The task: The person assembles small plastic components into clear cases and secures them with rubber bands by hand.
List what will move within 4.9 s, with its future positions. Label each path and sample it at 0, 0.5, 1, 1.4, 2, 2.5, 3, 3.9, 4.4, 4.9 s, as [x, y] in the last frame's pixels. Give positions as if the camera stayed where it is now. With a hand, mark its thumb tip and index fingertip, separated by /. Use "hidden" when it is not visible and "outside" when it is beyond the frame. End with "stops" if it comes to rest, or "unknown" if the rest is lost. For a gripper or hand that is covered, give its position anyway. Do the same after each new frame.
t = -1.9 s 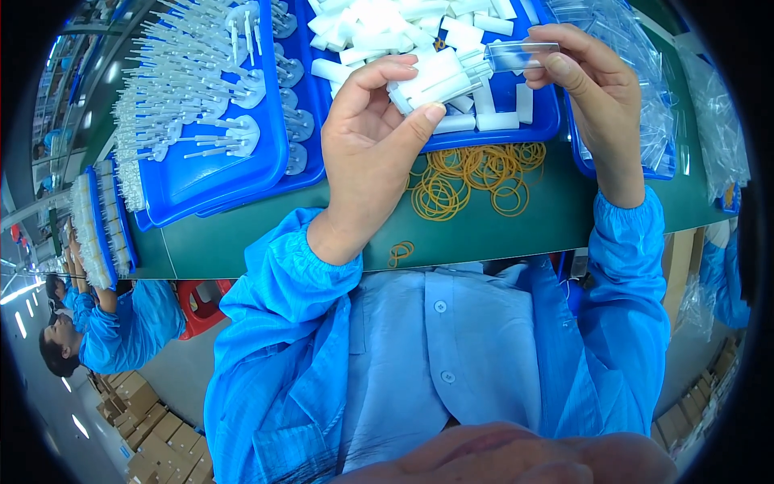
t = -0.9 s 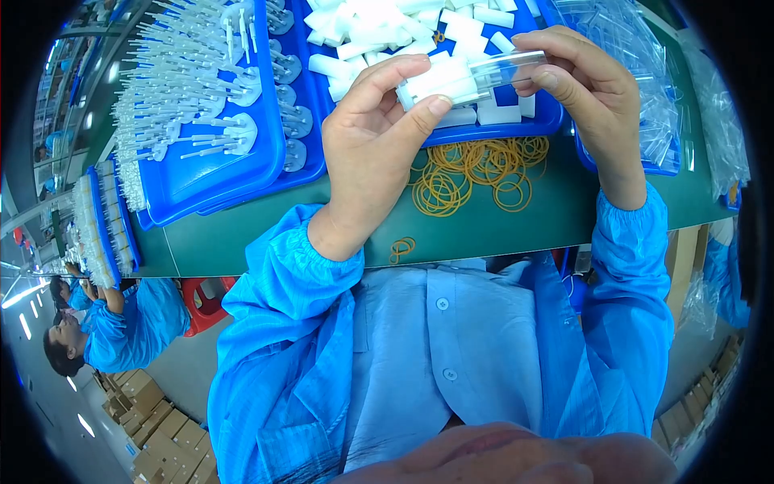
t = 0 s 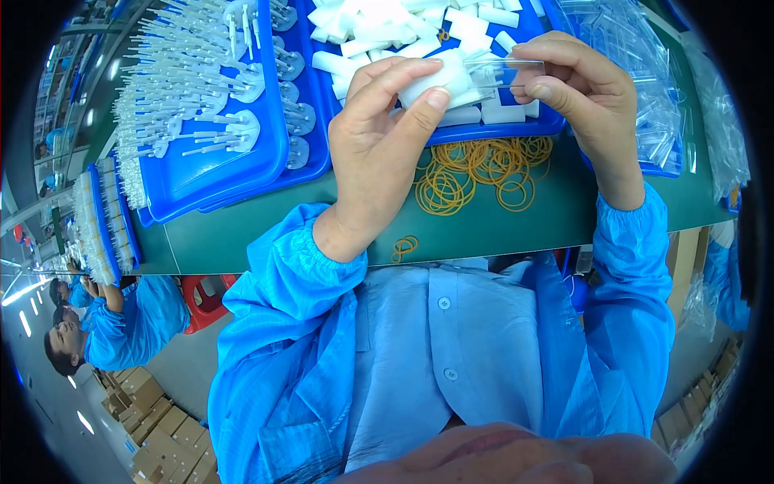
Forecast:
white foam and plastic pin assembly: [445, 80] [437, 84] [439, 88] [442, 88] [440, 90] [450, 85] [446, 82] [477, 91] [465, 91] [461, 90]
clear plastic case: [505, 73] [499, 82] [498, 84] [494, 83] [490, 78] [495, 74] [494, 79] [498, 60] [480, 54] [469, 64]
left hand: [447, 103]/[435, 66] [451, 104]/[440, 77] [456, 107]/[445, 82] [459, 113]/[446, 89] [457, 116]/[449, 88] [451, 104]/[440, 78] [453, 111]/[448, 89] [459, 104]/[437, 106] [445, 106]/[437, 105] [445, 105]/[438, 94]
right hand: [538, 83]/[520, 53] [532, 88]/[511, 64] [533, 87]/[511, 63] [535, 81]/[510, 64] [537, 69]/[537, 45] [535, 64]/[533, 40] [529, 70]/[525, 46] [470, 115]/[521, 24] [437, 128]/[535, 32] [464, 127]/[471, 10]

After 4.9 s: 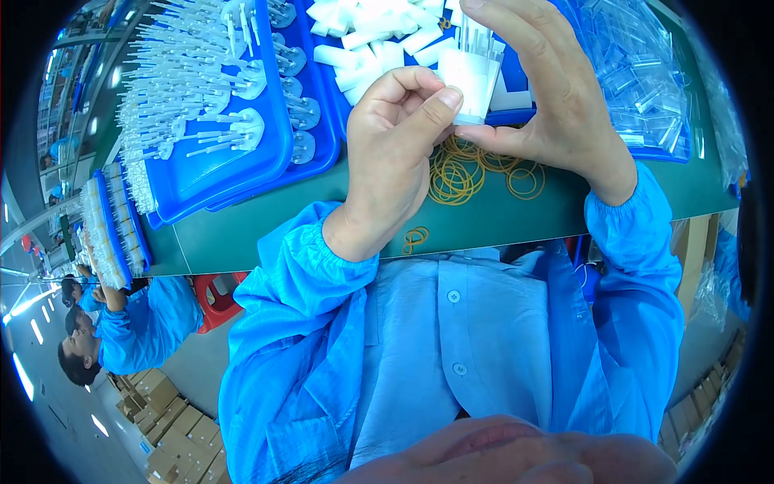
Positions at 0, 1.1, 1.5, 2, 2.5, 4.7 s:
white foam and plastic pin assembly: [469, 77] [471, 71] [463, 67] [429, 56] [431, 50] [446, 59]
clear plastic case: [476, 51] [482, 69] [468, 67] hidden hidden hidden
left hand: [453, 93]/[446, 82] [450, 88]/[445, 75] [448, 88]/[444, 68] [437, 87]/[399, 55] [433, 77]/[411, 41] [441, 92]/[419, 46]
right hand: [474, 115]/outside [484, 105]/[492, 17] [489, 95]/[491, 35] [619, 20]/[630, 6] [617, 34]/[623, 18] [581, 39]/[564, 14]

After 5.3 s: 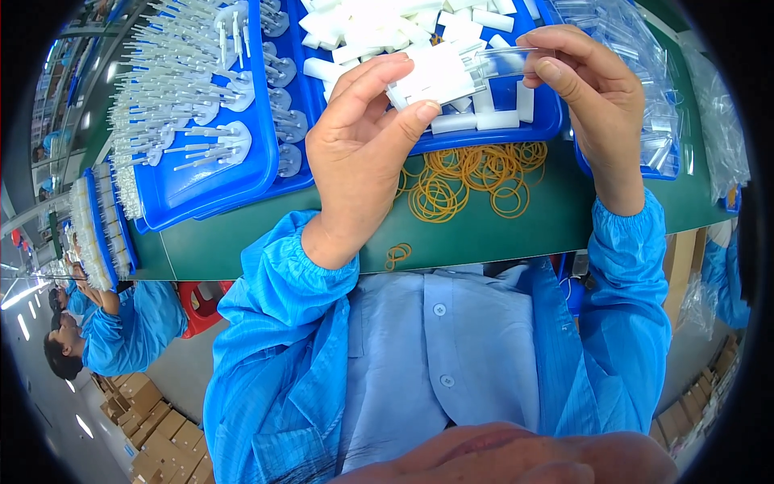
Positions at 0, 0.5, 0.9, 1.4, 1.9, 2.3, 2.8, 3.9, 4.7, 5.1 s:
white foam and plastic pin assembly: [435, 76] [437, 80] [435, 81] [437, 81] [422, 86] [423, 86] [421, 89] [464, 112] [452, 100] [458, 100]
clear plastic case: [501, 63] [503, 71] [507, 70] [507, 71] [485, 87] [477, 86] [476, 88] [488, 78] [465, 65] [467, 73]
left hand: [431, 114]/[408, 62] [436, 115]/[410, 74] [435, 114]/[409, 78] [436, 113]/[411, 77] [435, 105]/[420, 75] [432, 105]/[423, 82] [434, 107]/[427, 87] [458, 129]/[445, 116] [415, 114]/[435, 101] [433, 122]/[442, 104]
right hand: [549, 66]/[532, 38] [541, 73]/[526, 48] [542, 76]/[525, 43] [539, 76]/[525, 46] [513, 97]/[500, 66] [515, 92]/[504, 70] [516, 92]/[501, 71] [524, 57]/[510, 44] [449, 139]/[538, 44] [451, 126]/[524, 62]

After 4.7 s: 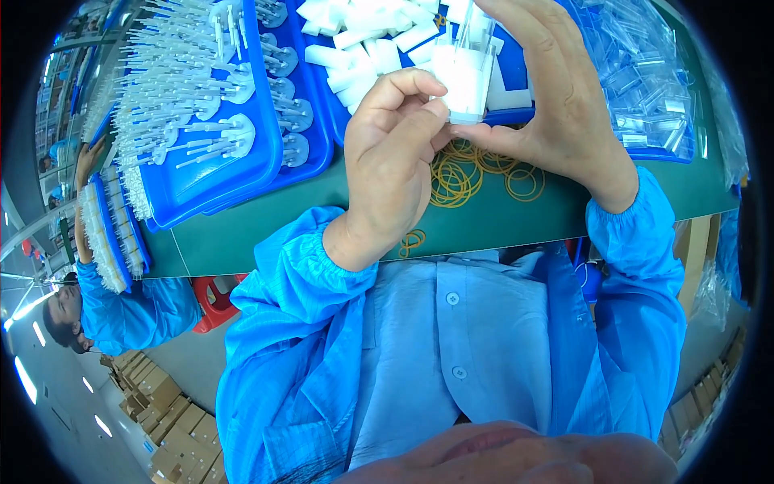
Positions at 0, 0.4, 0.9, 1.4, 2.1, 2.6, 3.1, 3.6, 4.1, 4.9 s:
white foam and plastic pin assembly: [463, 80] [469, 80] [462, 75] [463, 72] [462, 65] [436, 66] [450, 63] stops
clear plastic case: [474, 41] [477, 51] [473, 49] [476, 46] [472, 62] hidden hidden hidden hidden hidden
clear plastic case: hidden hidden hidden hidden hidden hidden [612, 25] [529, 26] [538, 36] [524, 46]
left hand: [424, 95]/[445, 82] [444, 104]/[452, 85] [451, 102]/[445, 81] [449, 102]/[442, 79] [452, 96]/[433, 73] [446, 98]/[415, 56] [442, 98]/[419, 56] [444, 97]/[416, 39] [446, 97]/[420, 39] [447, 99]/[421, 47]
right hand: [462, 120]/[551, 17] [463, 107]/[537, 37] [471, 108]/outside [484, 110]/outside [481, 96]/[488, 39] [638, 32]/[645, 22] [649, 53]/[652, 23] [573, 31]/[548, 3] [572, 43]/[550, 5] [557, 52]/[538, 20]

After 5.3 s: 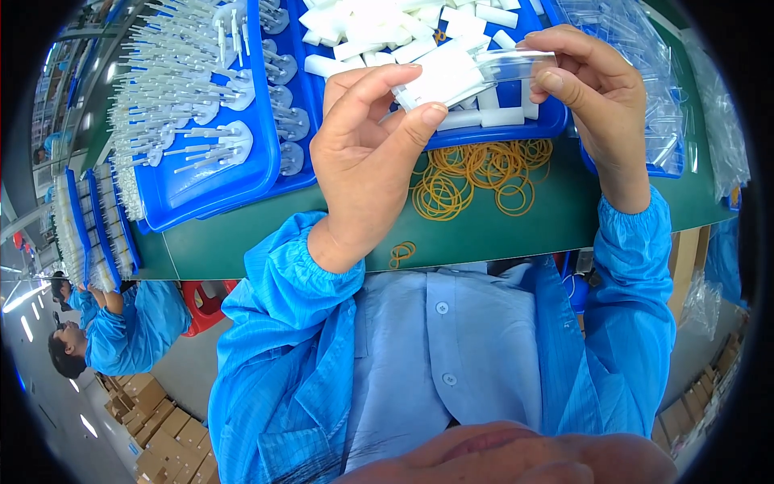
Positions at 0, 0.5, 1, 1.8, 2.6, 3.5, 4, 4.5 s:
white foam and plastic pin assembly: [441, 77] [437, 79] [424, 89] [431, 82] [431, 81] [425, 78] [430, 88] [452, 94]
clear plastic case: [518, 67] [510, 69] [494, 85] [495, 84] [494, 84] [493, 85] [492, 88] [489, 77]
left hand: [439, 117]/[419, 69] [437, 116]/[417, 71] [438, 104]/[399, 72] [443, 113]/[438, 86] [447, 114]/[443, 84] [452, 118]/[448, 99] [453, 119]/[444, 97] [455, 118]/[424, 102]
right hand: [548, 77]/[531, 43] [538, 86]/[523, 45] [528, 97]/[514, 63] [531, 94]/[521, 63] [534, 100]/[532, 80] [534, 95]/[528, 76] [529, 87]/[510, 63] [529, 68]/[520, 27]

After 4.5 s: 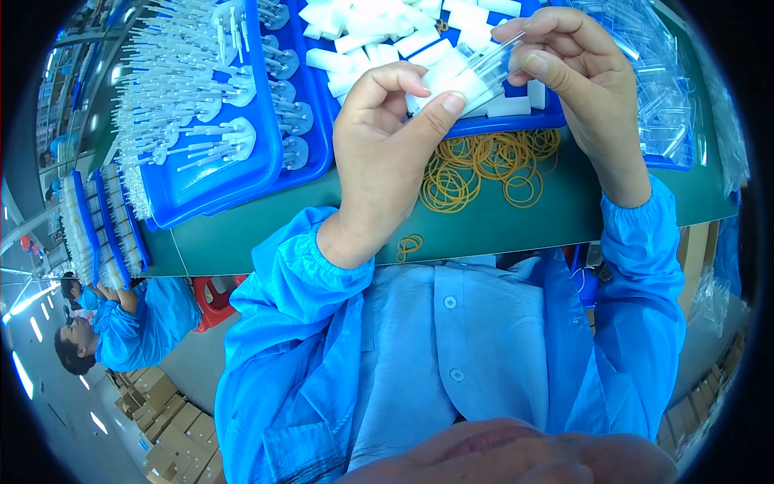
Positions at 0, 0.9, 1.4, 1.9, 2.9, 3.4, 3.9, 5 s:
white foam and plastic pin assembly: [456, 83] [449, 82] [456, 93] [460, 93] [463, 89] [466, 86] [459, 83] [473, 77]
clear plastic case: [493, 65] [456, 45] [461, 62] [470, 55] [475, 59] [471, 73] [466, 82] hidden
left hand: [459, 108]/[428, 93] [441, 103]/[423, 97] [439, 103]/[432, 97] [455, 118]/[435, 92] [441, 115]/[436, 89] [433, 112]/[439, 90] [423, 105]/[435, 81] [426, 81]/[439, 51]
right hand: [533, 56]/[523, 14] [455, 153]/outside [435, 127]/[520, 22] [455, 130]/[547, 42] [462, 131]/outside [464, 132]/[477, 12] [464, 123]/[473, 45] [530, 87]/[532, 0]

